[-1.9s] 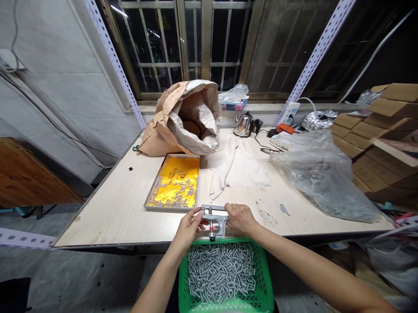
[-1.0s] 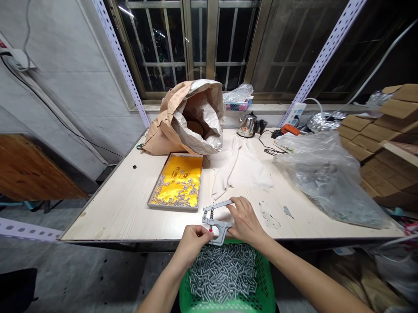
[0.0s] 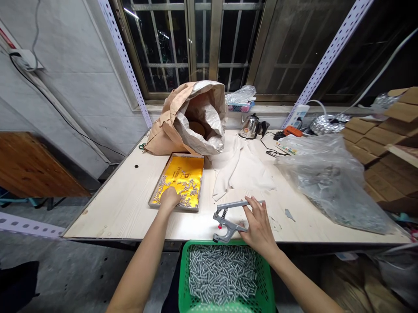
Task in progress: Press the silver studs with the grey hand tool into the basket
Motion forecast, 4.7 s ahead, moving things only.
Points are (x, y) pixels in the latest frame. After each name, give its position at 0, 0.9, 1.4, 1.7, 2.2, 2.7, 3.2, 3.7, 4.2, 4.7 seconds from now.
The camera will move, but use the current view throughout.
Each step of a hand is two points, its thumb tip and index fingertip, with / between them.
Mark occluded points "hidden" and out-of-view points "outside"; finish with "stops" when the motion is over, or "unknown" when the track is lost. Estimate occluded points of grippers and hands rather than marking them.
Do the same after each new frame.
grey hand press tool: (230, 224) (221, 211) (221, 210) (218, 213) (218, 215) (218, 218) (218, 215) (218, 211) (225, 224) (230, 222)
silver stud: hidden hidden (198, 206) (207, 220) (206, 223) (208, 227) (207, 225) (210, 222) (209, 242) hidden
left hand: (178, 196)/(176, 195) (177, 194)/(178, 192) (198, 203)/(197, 205) (211, 218)/(208, 221) (207, 223)/(205, 226) (210, 230)/(206, 231) (211, 223)/(209, 226) (211, 217)/(209, 228) (209, 240)/(207, 245) (187, 198)/(188, 198)
right hand: (245, 222)/(240, 204) (235, 211)/(232, 193) (234, 211)/(232, 192) (233, 215)/(228, 194) (232, 218)/(228, 196) (233, 220)/(228, 197) (229, 214)/(227, 202) (224, 210)/(228, 203) (237, 221)/(234, 202) (241, 221)/(240, 203)

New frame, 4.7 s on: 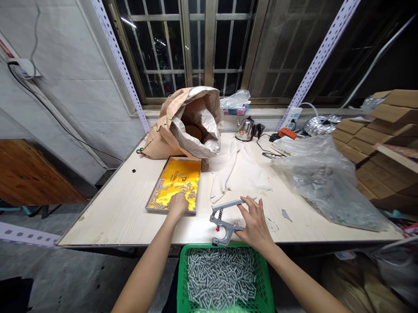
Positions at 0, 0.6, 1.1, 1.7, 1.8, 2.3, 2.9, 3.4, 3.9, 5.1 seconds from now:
grey hand press tool: (227, 224) (224, 218) (217, 211) (217, 218) (217, 218) (217, 216) (217, 222) (217, 222) (218, 225) (218, 221)
silver stud: hidden hidden (203, 216) (206, 227) (206, 228) (207, 226) (207, 232) (208, 232) (209, 235) (207, 231)
left hand: (184, 201)/(185, 202) (186, 206)/(187, 206) (206, 214)/(204, 214) (209, 226)/(202, 203) (209, 228)/(203, 203) (210, 225)/(201, 205) (210, 230)/(202, 209) (212, 232)/(202, 208) (214, 236)/(204, 209) (207, 230)/(208, 235)
right hand: (238, 222)/(236, 204) (234, 216)/(234, 199) (227, 210)/(228, 192) (229, 219)/(227, 197) (229, 220)/(227, 197) (227, 214)/(227, 199) (229, 220)/(225, 195) (225, 220)/(226, 193) (228, 222)/(226, 195) (232, 217)/(228, 199)

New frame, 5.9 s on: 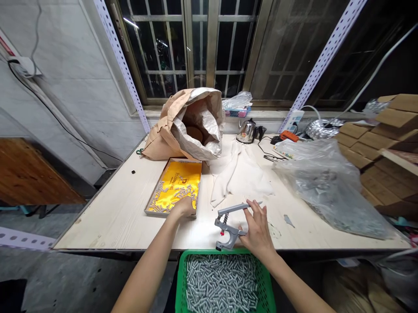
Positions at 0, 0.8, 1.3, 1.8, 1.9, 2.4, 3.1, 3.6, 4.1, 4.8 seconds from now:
grey hand press tool: (231, 230) (220, 220) (220, 216) (220, 219) (220, 219) (220, 224) (220, 224) (219, 222) (215, 218) (235, 234)
silver stud: hidden hidden (202, 216) (209, 227) (210, 228) (209, 233) (209, 235) (208, 234) (208, 229) hidden
left hand: (192, 212)/(192, 210) (190, 211)/(192, 210) (204, 214)/(203, 217) (214, 226)/(209, 229) (215, 228)/(210, 231) (215, 234)/(208, 240) (213, 237)/(209, 239) (211, 230)/(210, 235) (209, 220)/(208, 234) (204, 257)/(204, 257)
right hand: (243, 225)/(242, 208) (232, 216)/(230, 200) (233, 214)/(231, 197) (231, 220)/(231, 199) (232, 221)/(231, 200) (232, 224)/(229, 201) (234, 223)/(230, 200) (227, 216)/(228, 203) (221, 216)/(225, 211) (247, 232)/(243, 203)

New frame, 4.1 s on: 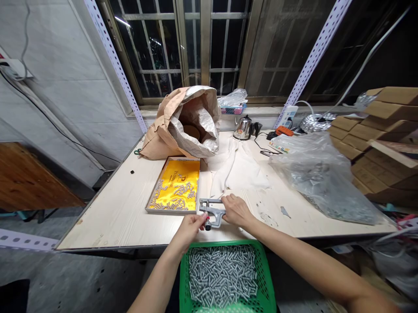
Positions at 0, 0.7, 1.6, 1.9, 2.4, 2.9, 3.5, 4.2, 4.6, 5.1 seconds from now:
grey hand press tool: (215, 212) (234, 225) (229, 222) (230, 222) (222, 212) (222, 219) (222, 220) (222, 214) (219, 213) (230, 223)
silver stud: hidden hidden hidden hidden (212, 218) (212, 228) (213, 229) (214, 223) (211, 222) (202, 233)
left hand: (209, 213)/(208, 227) (205, 248)/(205, 248) (192, 183)/(192, 184) (196, 181)/(197, 180) (215, 218)/(212, 219) (216, 229)/(211, 232) (217, 232)/(214, 231) (209, 212)/(210, 215) (211, 213)/(211, 226) (205, 236)/(203, 244)
right hand: (221, 210)/(224, 205) (246, 223)/(240, 196) (240, 217)/(237, 199) (241, 216)/(238, 197) (233, 211)/(231, 190) (234, 218)/(231, 195) (233, 221)/(233, 197) (232, 214)/(231, 204) (225, 211)/(227, 206) (239, 217)/(237, 199)

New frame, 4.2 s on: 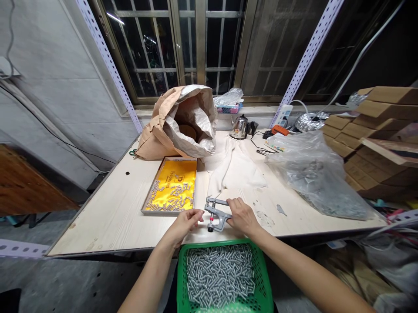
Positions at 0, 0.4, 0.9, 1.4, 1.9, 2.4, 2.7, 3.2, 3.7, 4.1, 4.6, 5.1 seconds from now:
grey hand press tool: (219, 214) (216, 213) (227, 223) (233, 228) (231, 225) (233, 228) (227, 228) (227, 230) (222, 208) (220, 215) (222, 218) (221, 208)
silver stud: (211, 223) (208, 222) (198, 234) hidden hidden hidden hidden hidden hidden hidden hidden hidden
silver stud: hidden hidden hidden hidden hidden hidden hidden hidden (207, 212) (211, 225) (213, 229) (219, 213)
left hand: (205, 212)/(207, 215) (208, 213)/(209, 227) (202, 237)/(200, 245) (172, 178)/(176, 175) (173, 185)/(176, 184) (184, 184)/(184, 183) (193, 188)/(192, 187) (193, 185)/(193, 183) (208, 210)/(198, 195) (215, 227)/(202, 198) (218, 230)/(204, 202) (205, 210)/(200, 204)
right hand: (229, 213)/(228, 203) (222, 211)/(224, 206) (236, 217)/(234, 199) (239, 222)/(240, 205) (237, 224)/(237, 206) (237, 226)/(239, 210) (230, 226)/(233, 211) (233, 229)/(234, 213) (232, 207)/(231, 190) (233, 214)/(227, 193) (233, 217)/(230, 197) (230, 210)/(230, 210)

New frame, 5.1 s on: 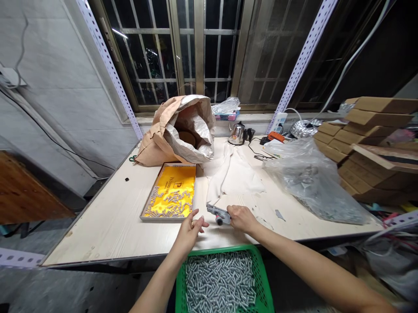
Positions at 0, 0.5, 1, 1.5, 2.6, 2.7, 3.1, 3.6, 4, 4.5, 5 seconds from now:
grey hand press tool: (221, 214) (216, 222) (234, 233) (234, 232) (224, 223) (224, 223) (225, 225) (224, 225) (222, 226) (218, 219) (229, 228)
silver stud: (219, 219) (207, 235) hidden hidden hidden hidden hidden hidden hidden hidden hidden
silver stud: hidden hidden hidden hidden (215, 233) (216, 234) (216, 236) (216, 236) (213, 237) (211, 228) (207, 239)
left hand: (204, 216)/(200, 210) (211, 230)/(210, 239) (192, 204)/(195, 206) (189, 191)/(191, 189) (219, 234)/(214, 235) (218, 236)/(215, 237) (221, 236)/(217, 238) (220, 236)/(217, 240) (219, 234)/(216, 242) (208, 220)/(212, 233) (208, 241)/(209, 251)
right hand: (230, 216)/(229, 216) (223, 216)/(221, 202) (240, 229)/(241, 215) (246, 232)/(240, 216) (234, 222)/(230, 202) (235, 222)/(231, 202) (233, 223)/(231, 202) (233, 223)/(231, 201) (230, 219)/(228, 207) (227, 218)/(228, 216) (239, 223)/(236, 205)

